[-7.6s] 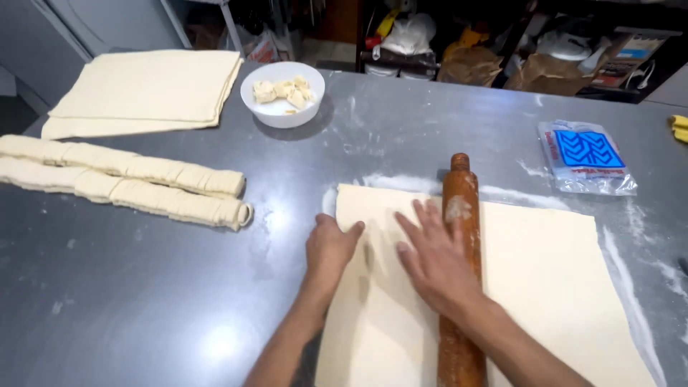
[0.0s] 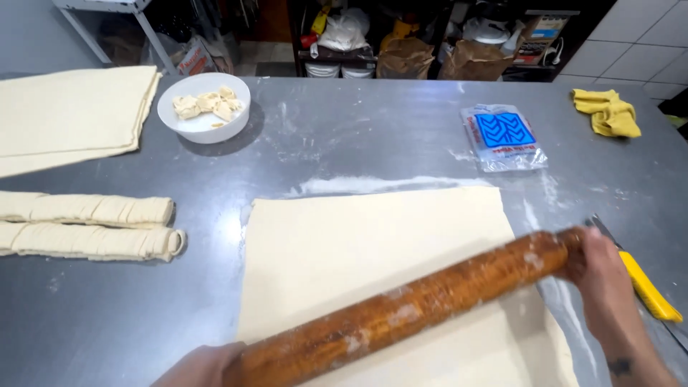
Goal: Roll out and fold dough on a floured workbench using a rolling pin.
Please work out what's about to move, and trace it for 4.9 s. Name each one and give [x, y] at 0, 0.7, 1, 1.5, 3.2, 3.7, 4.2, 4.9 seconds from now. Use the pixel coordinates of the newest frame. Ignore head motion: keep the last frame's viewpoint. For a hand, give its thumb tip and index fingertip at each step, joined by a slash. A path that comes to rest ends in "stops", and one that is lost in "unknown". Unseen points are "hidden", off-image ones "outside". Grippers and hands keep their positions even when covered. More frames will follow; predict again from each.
wooden rolling pin: [400, 313] [384, 272] [393, 348] [406, 158] hidden hidden [502, 46] [506, 142]
left hand: outside/[201, 367] [274, 248]/[255, 221] [288, 335]/[283, 316] [338, 173]/[343, 141] unknown
right hand: [593, 231]/[559, 235] [480, 209]/[484, 193] [483, 353]/[469, 320] [471, 178]/[465, 139] [494, 157]/[529, 89] [474, 235]/[465, 229] [512, 132]/[536, 74] [497, 162]/[511, 127]

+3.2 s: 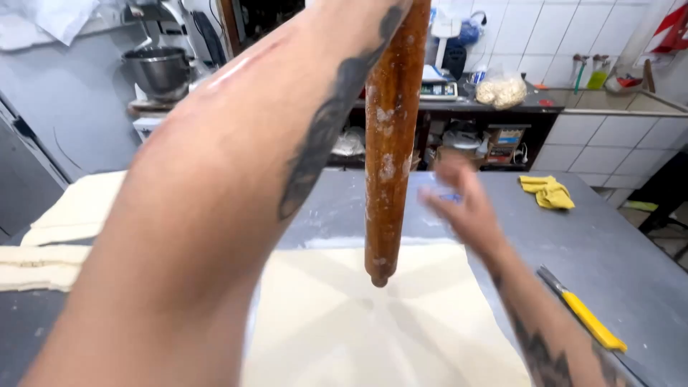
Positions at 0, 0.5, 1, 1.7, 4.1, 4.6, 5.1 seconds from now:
wooden rolling pin: hidden hidden [411, 160] [456, 225] [438, 226] stops
large rolled-out dough sheet: [376, 328] [376, 328] [376, 328] [376, 328] [360, 380] [379, 356] [383, 347]
right hand: [407, 217]/[424, 180] [425, 285]/[421, 283] [426, 206]/[436, 173] [451, 239]/[459, 214] outside/[428, 384] [304, 316]/[306, 283] [314, 282]/[318, 274]

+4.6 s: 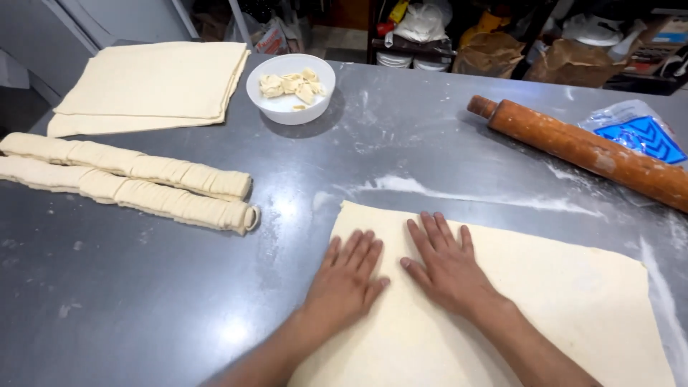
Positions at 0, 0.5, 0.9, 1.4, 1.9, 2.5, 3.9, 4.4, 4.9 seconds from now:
large rolled-out dough sheet: [484, 317] [492, 309] [494, 310] [463, 321] [466, 323] [478, 324] [507, 353] [489, 372] [494, 370]
left hand: [386, 275]/[376, 239] [372, 229]/[378, 218] [393, 249]/[386, 215] [524, 263]/[534, 253] [626, 330]/[610, 280] [522, 285]/[517, 241] outside/[317, 367] outside outside
right hand: [405, 263]/[410, 220] [424, 224]/[426, 210] [475, 253]/[457, 232] [622, 282]/[606, 267] outside/[683, 294] [625, 307]/[619, 273] outside outside outside

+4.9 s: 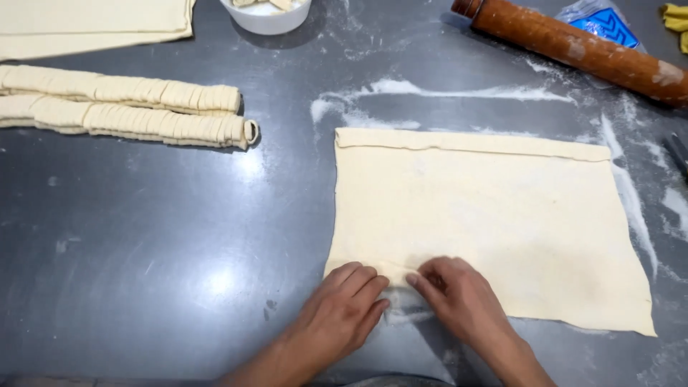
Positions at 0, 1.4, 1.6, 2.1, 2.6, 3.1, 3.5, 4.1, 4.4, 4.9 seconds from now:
large rolled-out dough sheet: [484, 226] [521, 228] [500, 221] [483, 220] [481, 219] [498, 219] [490, 221] [487, 207] stops
left hand: [377, 304]/[378, 284] [500, 295]/[494, 267] [510, 298]/[505, 274] [539, 290]/[532, 278] [545, 300]/[522, 266] [523, 288]/[506, 276] [480, 287]/[462, 270] [405, 272]/[394, 266] [396, 270]/[385, 256] [344, 265]/[337, 258]
right hand: [408, 282]/[422, 283] [507, 295]/[509, 283] [555, 326]/[549, 298] [628, 303]/[625, 283] [627, 334]/[621, 310] [548, 340]/[542, 287] [497, 339]/[502, 292] [435, 319]/[441, 268] [410, 325]/[418, 274] [389, 315]/[393, 259]

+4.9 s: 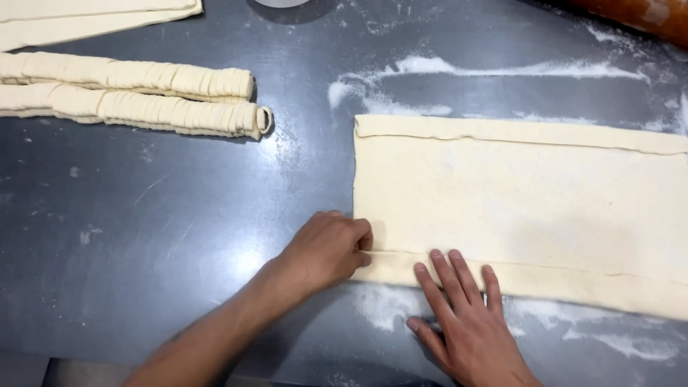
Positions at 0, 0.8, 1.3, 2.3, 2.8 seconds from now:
large rolled-out dough sheet: [532, 210] [516, 216] [534, 222] [549, 222] [537, 207]
left hand: [365, 265]/[357, 257] [379, 331]/[368, 273] [630, 371]/[610, 300] [670, 343]/[669, 301] [638, 282]/[609, 268]
right hand: [411, 322]/[420, 263] [529, 337]/[541, 294] outside outside outside

